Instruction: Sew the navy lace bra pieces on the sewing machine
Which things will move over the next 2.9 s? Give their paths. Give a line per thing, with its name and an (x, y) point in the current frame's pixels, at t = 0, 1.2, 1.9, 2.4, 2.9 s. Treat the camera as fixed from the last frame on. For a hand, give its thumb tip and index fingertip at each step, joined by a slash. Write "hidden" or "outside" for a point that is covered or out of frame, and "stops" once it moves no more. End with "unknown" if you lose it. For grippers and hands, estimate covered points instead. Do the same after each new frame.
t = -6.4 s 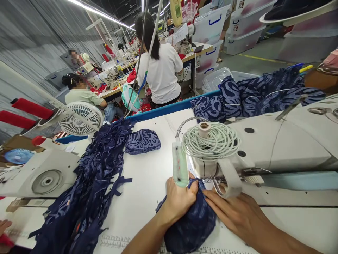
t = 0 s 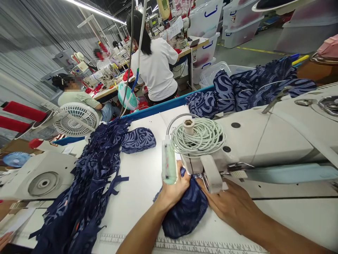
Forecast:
navy lace bra cup: (186, 209) (185, 208) (185, 205) (168, 196) (182, 231)
left hand: (186, 170)/(186, 175) (186, 172)/(185, 176) (186, 169)/(186, 167) (165, 170)/(164, 172) outside/(175, 216)
right hand: (211, 188)/(198, 180) (220, 178)/(213, 180) (211, 185)/(195, 174) unknown

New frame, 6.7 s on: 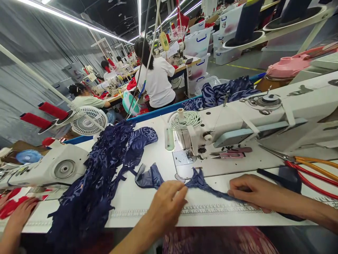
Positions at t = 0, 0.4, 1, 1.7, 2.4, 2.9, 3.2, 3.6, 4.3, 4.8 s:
navy mesh bra band: (200, 182) (199, 184) (199, 182) (199, 180) (200, 180) (200, 181) (203, 183) (203, 186) (207, 194) (197, 186)
left hand: (184, 196)/(187, 186) (227, 226)/(208, 187) (209, 205)/(202, 187) (206, 201)/(202, 183) (206, 202)/(203, 185) (192, 181)/(195, 187) (193, 186)/(198, 190) (201, 185)/(200, 193) (218, 202)/(207, 202) (196, 192)/(196, 197)
right hand: (224, 191)/(241, 199) (241, 166)/(237, 161) (213, 189)/(200, 184) (216, 186)/(200, 179) (217, 187)/(199, 180) (219, 185)/(201, 181) (210, 181)/(203, 170) (206, 183)/(200, 173) (207, 196)/(196, 176) (196, 184)/(196, 180)

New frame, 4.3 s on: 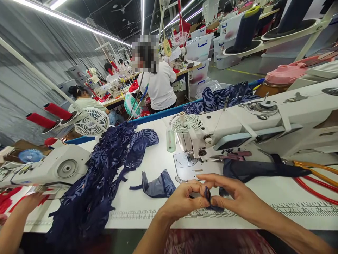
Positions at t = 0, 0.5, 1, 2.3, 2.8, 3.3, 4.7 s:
navy mesh bra band: (208, 195) (198, 188) (196, 189) (202, 196) (190, 196) (195, 195) (209, 200)
red and yellow handled scissors: (307, 174) (307, 174) (307, 174) (307, 174) (307, 174) (241, 206) (246, 218)
left hand: (218, 203)/(208, 204) (196, 194)/(196, 199) (192, 191)/(194, 197) (196, 196)/(194, 200) (192, 183)/(190, 190) (195, 185)/(195, 193) (211, 191)/(208, 199)
right hand: (207, 197)/(197, 178) (196, 185)/(196, 182) (200, 187)/(204, 193) (214, 181)/(216, 182) unknown

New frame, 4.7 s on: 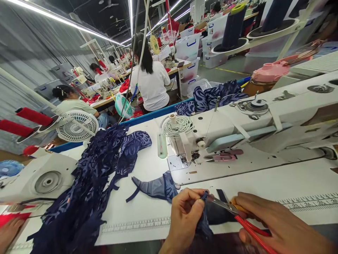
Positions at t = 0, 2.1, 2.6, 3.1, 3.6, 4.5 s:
navy mesh bra band: (203, 208) (194, 187) (194, 185) (193, 184) (194, 183) (191, 189)
red and yellow handled scissors: (240, 217) (288, 166) (288, 166) (288, 166) (288, 166) hidden
left hand: (205, 198)/(203, 205) (211, 221)/(205, 194) (190, 201)/(196, 193) (195, 201)/(196, 188) (195, 200)/(197, 189) (168, 195)/(168, 182)

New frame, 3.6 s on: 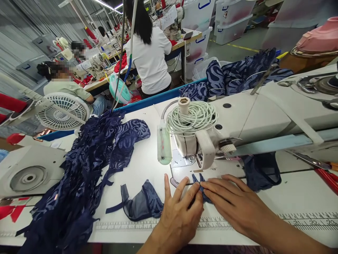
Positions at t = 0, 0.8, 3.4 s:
navy lace bra cup: (122, 149) (122, 149) (94, 186)
navy mesh bra band: (201, 188) (200, 193) (194, 219)
left hand: (200, 205)/(203, 192) (168, 197)/(169, 183) (19, 171)/(62, 159)
right hand: (215, 198)/(202, 191) (198, 204)/(189, 200) (176, 209)/(169, 189)

